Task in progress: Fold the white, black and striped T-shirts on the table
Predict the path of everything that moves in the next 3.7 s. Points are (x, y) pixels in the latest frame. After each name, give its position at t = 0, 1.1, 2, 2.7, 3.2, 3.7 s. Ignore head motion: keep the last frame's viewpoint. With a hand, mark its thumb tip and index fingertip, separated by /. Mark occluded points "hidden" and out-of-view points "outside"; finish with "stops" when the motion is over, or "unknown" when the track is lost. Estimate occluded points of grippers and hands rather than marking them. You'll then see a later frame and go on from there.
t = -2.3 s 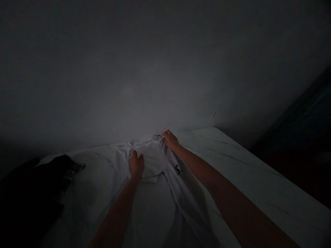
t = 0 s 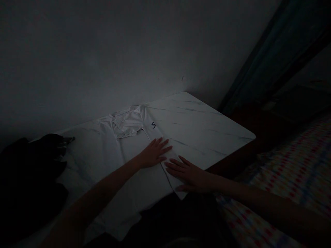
white T-shirt: (136, 169) (140, 163) (124, 164) (117, 124) stops
left hand: (166, 159)/(171, 148) (172, 203)/(186, 190) (111, 208)/(119, 195) (101, 119)/(103, 120) (99, 119)/(98, 117) (107, 126)/(102, 122)
right hand: (179, 191)/(166, 170) (195, 187)/(186, 184) (173, 156)/(167, 159) (139, 105)/(142, 109) (138, 106)/(140, 104) (140, 110)/(142, 106)

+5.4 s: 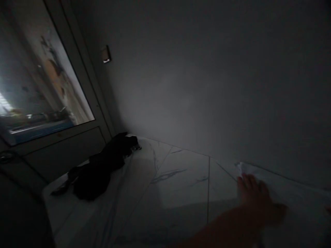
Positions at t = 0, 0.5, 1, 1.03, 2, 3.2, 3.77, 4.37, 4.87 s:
white T-shirt: (295, 217) (310, 233) stops
black T-shirt: (98, 172) (98, 172) (103, 170) (103, 171) (137, 207) (101, 161) (105, 111) (148, 225) outside
left hand: (287, 209)/(263, 182) (143, 142)/(143, 139) (116, 137)/(116, 137) (116, 137)/(115, 136) outside (124, 86)/(126, 83) (126, 78)/(126, 79) (73, 198)/(82, 189) (121, 126)/(124, 128)

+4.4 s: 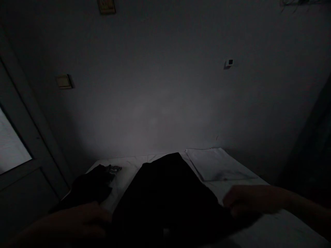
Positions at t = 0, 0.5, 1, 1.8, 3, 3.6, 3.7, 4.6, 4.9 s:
black T-shirt: (165, 196) (162, 203) (160, 197) (161, 188) (165, 222) (162, 221) (163, 219) (156, 195) (156, 195)
left hand: (106, 218)/(107, 210) (125, 147)/(123, 149) (138, 164)/(138, 164) (145, 156)/(144, 156) (130, 213)/(135, 201) outside/(105, 242) outside (137, 230)/(137, 211) (132, 216)/(132, 202)

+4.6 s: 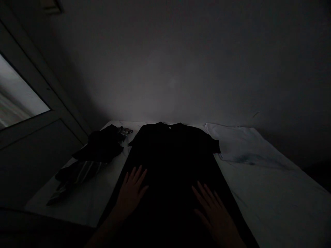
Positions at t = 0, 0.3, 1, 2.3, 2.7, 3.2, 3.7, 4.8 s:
black T-shirt: (171, 179) (171, 179) (171, 179) hidden (166, 150) (169, 156) (169, 159) (169, 159)
left hand: (144, 186)/(145, 171) (140, 174)/(140, 163) (155, 131)/(155, 127) unknown

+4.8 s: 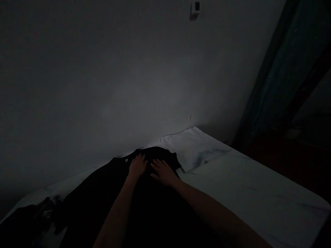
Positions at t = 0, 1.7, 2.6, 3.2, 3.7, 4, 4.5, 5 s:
black T-shirt: (137, 210) (125, 198) (124, 199) (123, 198) (123, 197) (123, 215) stops
left hand: (143, 161)/(143, 156) (164, 155)/(161, 149) (165, 154)/(163, 149) (165, 154)/(160, 147) (160, 155)/(158, 149) (154, 155)/(156, 147) (110, 184)/(108, 175) (120, 222)/(120, 204)
right hand: (151, 175)/(150, 164) (167, 147)/(167, 145) (175, 164)/(176, 158) (169, 148)/(172, 147) (162, 149)/(161, 147) (161, 159)/(162, 153) (137, 177)/(138, 166) (129, 210)/(132, 194)

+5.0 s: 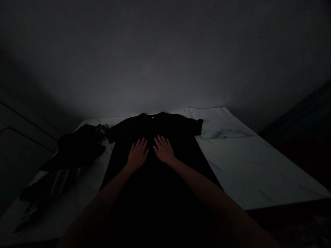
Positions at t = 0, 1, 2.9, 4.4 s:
black T-shirt: (158, 172) (158, 172) (160, 163) (169, 162)
left hand: (147, 150)/(147, 141) (114, 207)/(118, 189) (126, 170)/(130, 162) (143, 129)/(144, 128)
right hand: (154, 145)/(155, 138) (201, 194)/(202, 175) (137, 114)/(137, 114) (157, 120)/(159, 118)

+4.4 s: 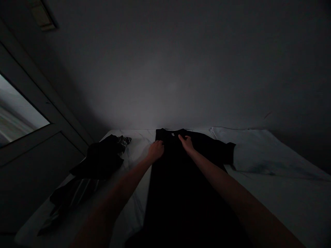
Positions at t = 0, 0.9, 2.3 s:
black T-shirt: (189, 189) (187, 182) (195, 217)
left hand: (163, 146)/(164, 145) (168, 139)/(167, 133) outside
right hand: (178, 138)/(180, 135) (180, 146)/(176, 144) (168, 247)/(160, 236)

